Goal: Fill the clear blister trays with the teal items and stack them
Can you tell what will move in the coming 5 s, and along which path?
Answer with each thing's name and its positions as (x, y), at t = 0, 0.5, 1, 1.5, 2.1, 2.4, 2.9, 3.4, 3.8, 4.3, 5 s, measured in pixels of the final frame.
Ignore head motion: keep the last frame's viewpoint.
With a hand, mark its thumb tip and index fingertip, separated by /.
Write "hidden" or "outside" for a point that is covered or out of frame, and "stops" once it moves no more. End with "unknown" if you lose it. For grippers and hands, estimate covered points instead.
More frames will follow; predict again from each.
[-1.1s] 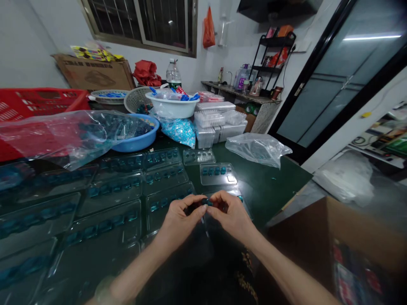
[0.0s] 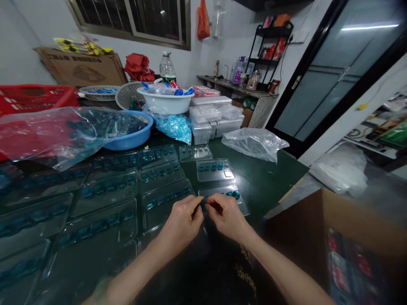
small teal item: (204, 203) (206, 199) (208, 200) (218, 190) (225, 165) stops
small teal item: hidden hidden hidden hidden hidden hidden hidden (182, 199) (177, 203) (178, 211) (184, 210)
left hand: (203, 208)/(214, 204) (205, 200)/(201, 219) (205, 199)/(204, 202) (218, 189)/(218, 190) (192, 185)/(196, 186) (187, 180)/(193, 183) (177, 186)/(183, 186) (175, 191)/(180, 192) (175, 198)/(178, 203) (177, 203)/(177, 214) (180, 204)/(178, 212)
right hand: (209, 206)/(206, 209) (213, 203)/(212, 211) (212, 209)/(210, 199) (221, 194)/(221, 188) (224, 164)/(226, 165) (225, 166)/(224, 166) (191, 204)/(185, 194) (186, 196)/(182, 196) (179, 208)/(174, 205) (179, 215)/(182, 223) (184, 213)/(185, 219)

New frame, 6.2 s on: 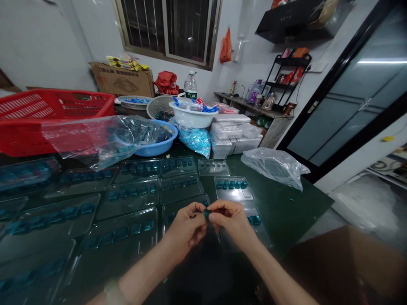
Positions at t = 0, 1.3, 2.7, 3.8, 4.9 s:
small teal item: (207, 213) (181, 186) hidden hidden hidden
small teal item: hidden (170, 203) (189, 218) (196, 199) (204, 164)
left hand: (211, 214)/(207, 211) (172, 203)/(172, 196) (188, 222)/(186, 226) (197, 191)/(196, 196) (174, 189)/(181, 188)
right hand: (212, 218)/(209, 212) (182, 188)/(181, 182) (196, 222)/(198, 227) (200, 199)/(198, 196) (202, 163)/(203, 158)

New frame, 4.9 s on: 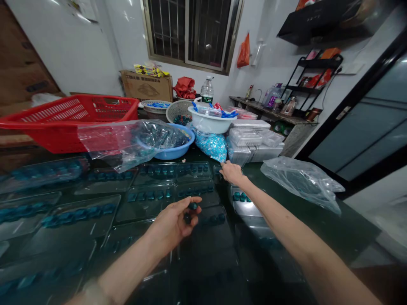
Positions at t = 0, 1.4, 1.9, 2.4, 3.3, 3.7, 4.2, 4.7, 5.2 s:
small teal item: (193, 206) (210, 245) (220, 246) (223, 213) (228, 170) (228, 172) (229, 175) stops
small teal item: (188, 218) (192, 265) hidden hidden (203, 209) (202, 207) (213, 222) (216, 235) (213, 235)
left hand: (193, 198)/(200, 198) (206, 231)/(213, 233) (215, 239)/(212, 254) (226, 217)/(225, 227) (203, 204)/(203, 203) (201, 207)/(203, 202) (216, 229)/(215, 220) (217, 243)/(216, 234) (216, 237)/(212, 236)
right hand: (219, 170)/(220, 165) (211, 258)/(217, 250) (213, 257)/(222, 243) (225, 219)/(227, 217) (227, 169)/(229, 168) (223, 174)/(221, 167) (218, 222)/(216, 217) (220, 241)/(222, 237) (218, 237)/(222, 237)

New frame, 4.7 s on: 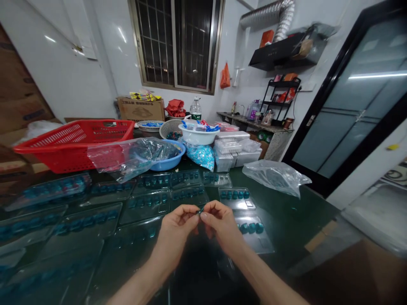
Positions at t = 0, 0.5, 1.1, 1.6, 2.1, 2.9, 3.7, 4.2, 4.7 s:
small teal item: (200, 212) (199, 214) (199, 216) (202, 225) (203, 223) (207, 212) (209, 206) (221, 173) (219, 176)
left hand: (201, 216)/(200, 211) (200, 214)/(198, 215) (198, 215)/(198, 214) (202, 227)/(199, 232) (203, 221)/(199, 227) (206, 213)/(206, 207) (207, 212)/(206, 204) (175, 201)/(175, 199) (158, 195)/(157, 192)
right hand: (203, 215)/(205, 214) (202, 214)/(206, 215) (203, 219)/(207, 221) (204, 231)/(210, 221) (207, 232)/(205, 223) (210, 219)/(211, 216) (214, 206)/(213, 205) (221, 171)/(222, 171) (221, 177)/(222, 175)

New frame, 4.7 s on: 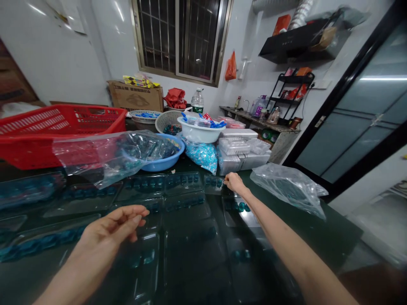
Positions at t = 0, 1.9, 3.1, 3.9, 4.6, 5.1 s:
small teal item: hidden (103, 155) (140, 269) (158, 267) (194, 254) (235, 179)
left hand: (146, 216)/(146, 209) (112, 142)/(115, 142) (139, 258)/(138, 271) (163, 276)/(158, 281) (194, 238)/(197, 261) (176, 227)/(177, 226)
right hand: (226, 182)/(227, 180) (224, 183)/(226, 180) (142, 284)/(144, 286) (169, 271)/(179, 276) (198, 264)/(196, 258) (234, 177)/(235, 177)

